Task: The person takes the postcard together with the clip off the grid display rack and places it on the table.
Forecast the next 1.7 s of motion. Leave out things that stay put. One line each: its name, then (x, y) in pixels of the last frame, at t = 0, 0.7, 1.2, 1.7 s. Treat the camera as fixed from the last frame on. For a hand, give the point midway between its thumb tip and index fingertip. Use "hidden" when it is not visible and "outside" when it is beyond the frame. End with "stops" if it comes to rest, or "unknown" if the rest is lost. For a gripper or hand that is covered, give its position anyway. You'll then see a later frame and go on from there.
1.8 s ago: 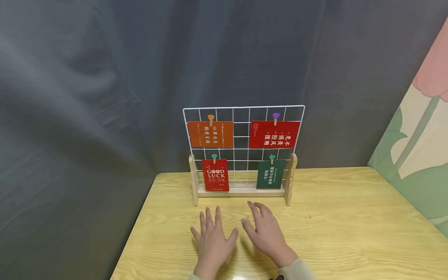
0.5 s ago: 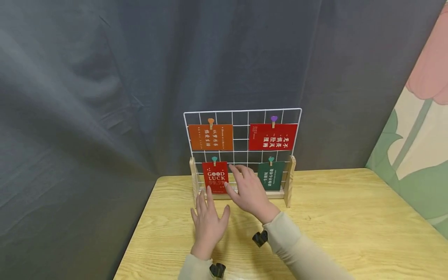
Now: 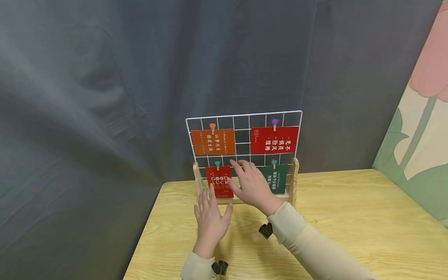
left hand: (226, 194) (225, 184) (223, 177) (219, 170)
right hand: (235, 170) (232, 162) (229, 158) (226, 152)

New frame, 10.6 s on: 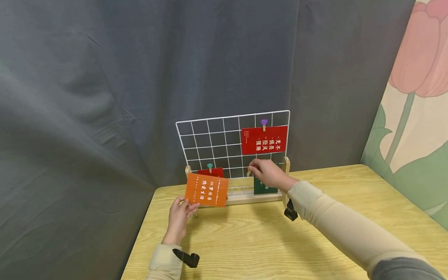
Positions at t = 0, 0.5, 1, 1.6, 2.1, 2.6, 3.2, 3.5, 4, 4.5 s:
orange postcard: (207, 190) (212, 198) (215, 204) (217, 209) (218, 214) (217, 217) (216, 223) stops
wooden clip with orange top: (249, 173) (254, 178) (258, 182) (263, 187) (266, 192) (265, 200) (264, 207) (264, 209) (263, 213) (265, 214)
left hand: (194, 199) (197, 204) (201, 208) (202, 211) (202, 214) (201, 218) (201, 220) (200, 221) stops
right hand: (254, 171) (259, 176) (263, 180) (267, 184) (270, 190) (269, 198) (268, 204) (268, 206) (267, 209) (270, 210)

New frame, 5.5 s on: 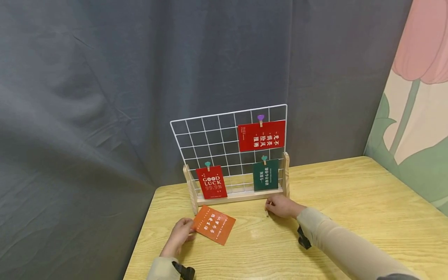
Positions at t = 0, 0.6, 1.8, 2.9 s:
left hand: (198, 221) (199, 221) (221, 197) (237, 175)
right hand: (271, 208) (271, 199) (271, 171) (273, 145)

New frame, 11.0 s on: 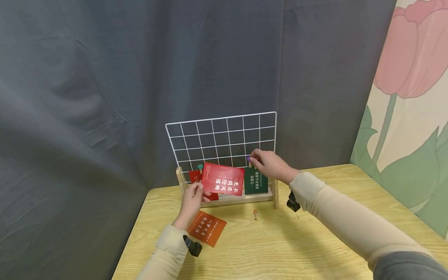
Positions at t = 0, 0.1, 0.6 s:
wooden clip with purple top: (249, 160) (249, 162) (249, 171)
right hand: (255, 161) (255, 163) (254, 171)

